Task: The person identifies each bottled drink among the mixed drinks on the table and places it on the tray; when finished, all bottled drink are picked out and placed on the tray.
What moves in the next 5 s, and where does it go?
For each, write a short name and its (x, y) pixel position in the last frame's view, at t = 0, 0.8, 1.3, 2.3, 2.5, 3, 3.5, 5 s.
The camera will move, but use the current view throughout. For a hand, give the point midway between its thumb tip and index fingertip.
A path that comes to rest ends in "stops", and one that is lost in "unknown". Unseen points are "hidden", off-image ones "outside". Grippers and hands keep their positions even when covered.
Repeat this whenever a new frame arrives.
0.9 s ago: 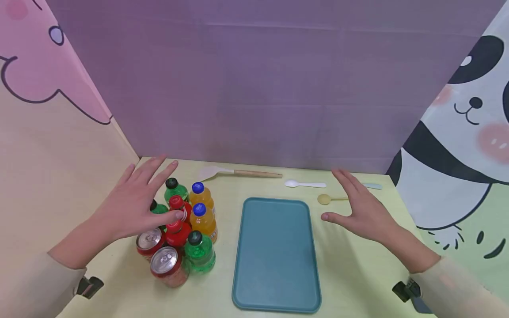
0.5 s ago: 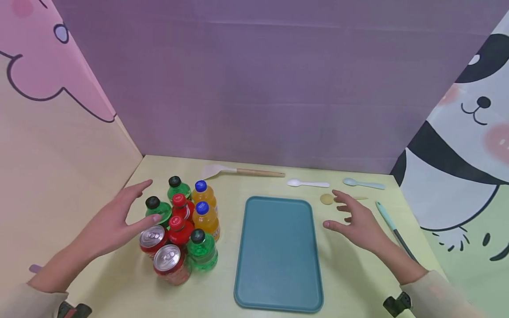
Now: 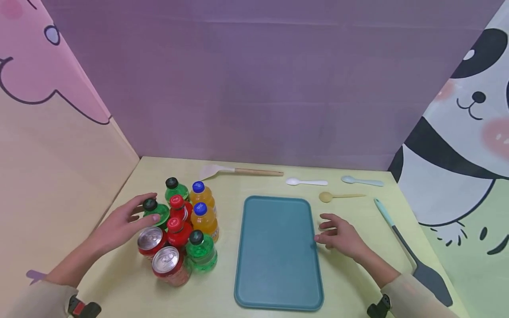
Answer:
green soda bottle with black cap: (157, 215) (158, 214) (154, 214) (164, 168) (199, 165) (269, 174) (299, 193) (304, 200)
left hand: (152, 204) (153, 206) (147, 205) (149, 150) (187, 149) (265, 156) (298, 177) (293, 179)

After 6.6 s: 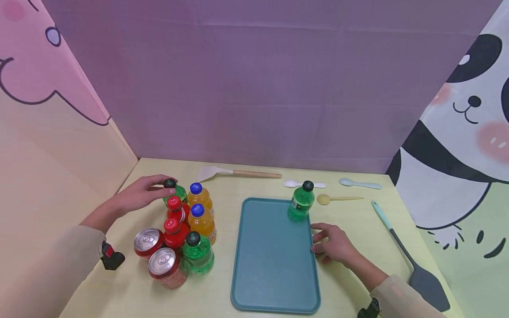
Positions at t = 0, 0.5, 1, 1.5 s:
green soda bottle with black cap: (175, 193) (176, 193) (174, 191) (168, 175)
left hand: (169, 187) (170, 188) (165, 183) (158, 159)

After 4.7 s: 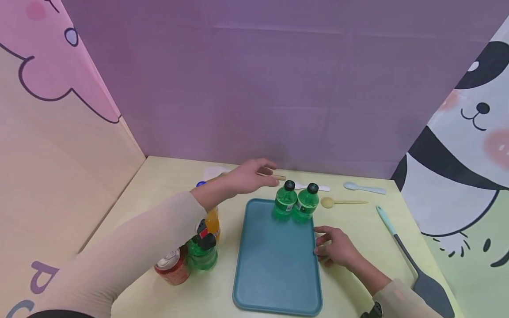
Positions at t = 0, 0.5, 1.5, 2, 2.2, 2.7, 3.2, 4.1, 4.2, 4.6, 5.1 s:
red bottle with red cap: (184, 207) (184, 207) (184, 207) (185, 207) (185, 208) (182, 207) (173, 200) (180, 161) (189, 159) (227, 167) (259, 185)
left hand: (270, 175) (214, 164) (176, 203) (180, 206) (180, 205) (175, 203) (162, 189) (164, 146) (172, 144) (220, 152) (255, 173)

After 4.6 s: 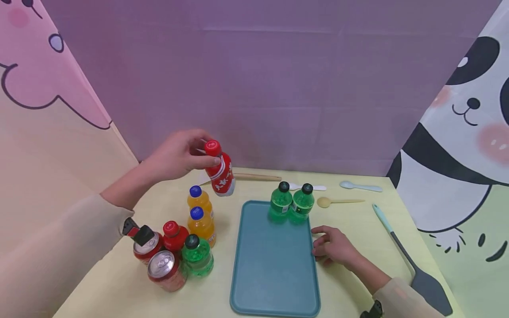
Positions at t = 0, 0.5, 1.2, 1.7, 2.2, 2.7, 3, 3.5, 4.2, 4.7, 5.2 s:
red bottle with red cap: (220, 170) (252, 187) (261, 203) stops
left hand: (211, 156) (248, 175) (256, 192) (259, 190) (259, 185) (228, 168) (199, 184) (170, 217) (171, 232) (172, 232) (166, 222)

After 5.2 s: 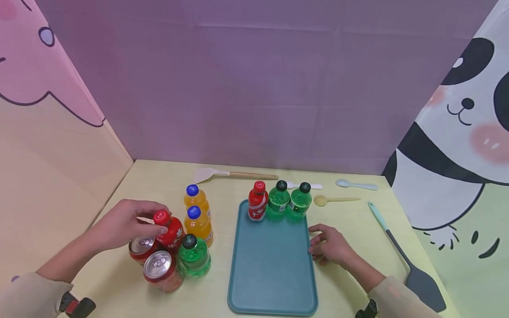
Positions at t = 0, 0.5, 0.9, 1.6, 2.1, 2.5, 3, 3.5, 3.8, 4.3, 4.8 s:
red bottle with red cap: (169, 230) (160, 211) (165, 187) (261, 192) (302, 201) (303, 220) (303, 226) stops
left hand: (162, 222) (148, 195) (151, 169) (256, 173) (299, 188) (303, 208) (302, 214) (305, 213) (304, 214) (283, 202) (225, 202)

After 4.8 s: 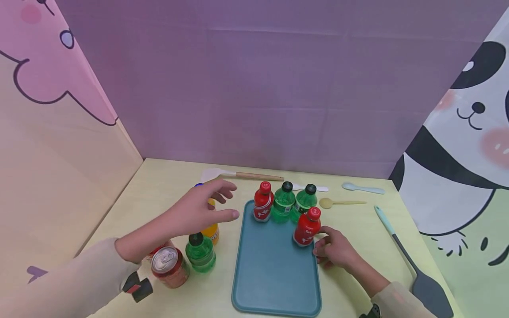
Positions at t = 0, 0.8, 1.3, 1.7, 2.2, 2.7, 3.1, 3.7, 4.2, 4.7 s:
green soda bottle with black cap: (200, 254) (202, 255) (201, 254) (203, 254) (209, 246) (241, 232) (269, 231) (283, 227) stops
left hand: (231, 200) (196, 239) (194, 241) (196, 241) (202, 235) (235, 218) (267, 214) (283, 210) stops

